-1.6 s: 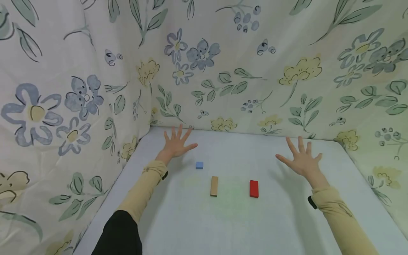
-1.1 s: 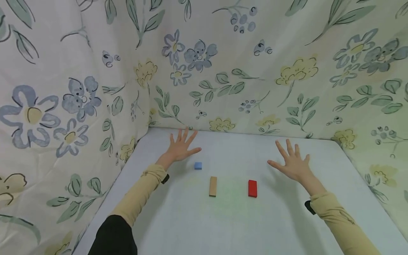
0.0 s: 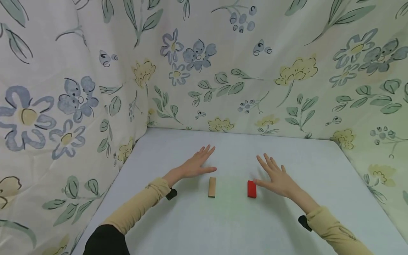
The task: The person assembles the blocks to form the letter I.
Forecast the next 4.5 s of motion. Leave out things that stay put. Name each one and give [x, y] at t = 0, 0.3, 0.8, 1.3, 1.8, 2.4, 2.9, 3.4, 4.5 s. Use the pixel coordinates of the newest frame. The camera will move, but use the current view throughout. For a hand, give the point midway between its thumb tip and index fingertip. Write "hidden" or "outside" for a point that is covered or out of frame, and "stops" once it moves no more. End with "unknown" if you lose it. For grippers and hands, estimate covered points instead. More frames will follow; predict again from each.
left hand: [215, 158] [217, 166] [215, 176] [213, 184] [212, 188] [212, 188] unknown
right hand: [256, 170] [254, 173] [253, 178] [252, 188] stops

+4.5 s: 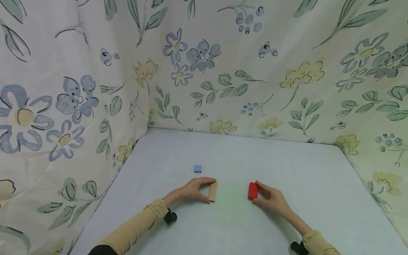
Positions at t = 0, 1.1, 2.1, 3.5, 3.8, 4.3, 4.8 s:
red rectangular block: [253, 191] [254, 182] [247, 177] [236, 187] [235, 189] stops
right hand: [255, 193] [256, 184] [250, 179] [237, 188] [237, 191] [236, 192] [236, 194]

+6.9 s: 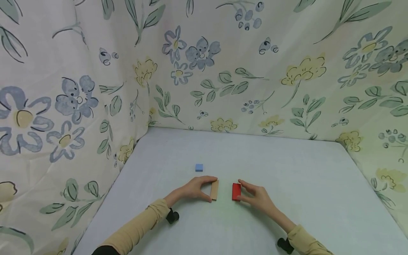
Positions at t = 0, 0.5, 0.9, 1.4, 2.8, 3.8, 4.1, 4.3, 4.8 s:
long plain wooden block: [214, 191] [214, 190] [214, 190] [215, 190] [215, 190] [218, 180] [219, 177] [221, 174] [223, 169]

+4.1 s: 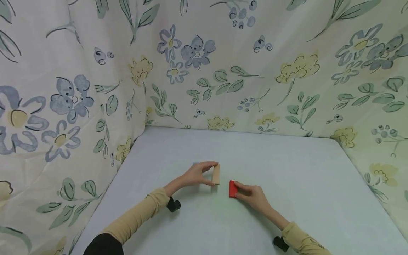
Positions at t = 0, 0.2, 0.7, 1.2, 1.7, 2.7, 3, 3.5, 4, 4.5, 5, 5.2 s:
long plain wooden block: [216, 174] [217, 171] [220, 166] [222, 162] [225, 162] [232, 164] [232, 166] [231, 167] [232, 169] [233, 171] stops
left hand: [216, 175] [217, 172] [219, 167] [222, 163] [225, 163] [232, 164] [232, 166] [232, 168] [232, 169] [234, 172] stops

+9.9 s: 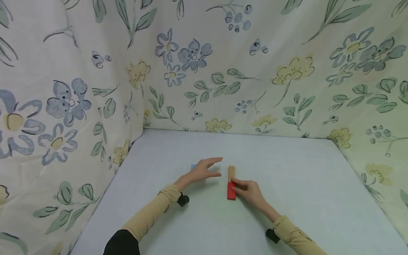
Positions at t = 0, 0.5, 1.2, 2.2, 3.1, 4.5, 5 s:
small blue square block: [193, 166] [193, 166] [193, 166] [194, 168] [194, 168] [198, 164] [202, 159]
left hand: [222, 167] [206, 162] [194, 164] [192, 168] [192, 168] [196, 165] [200, 160]

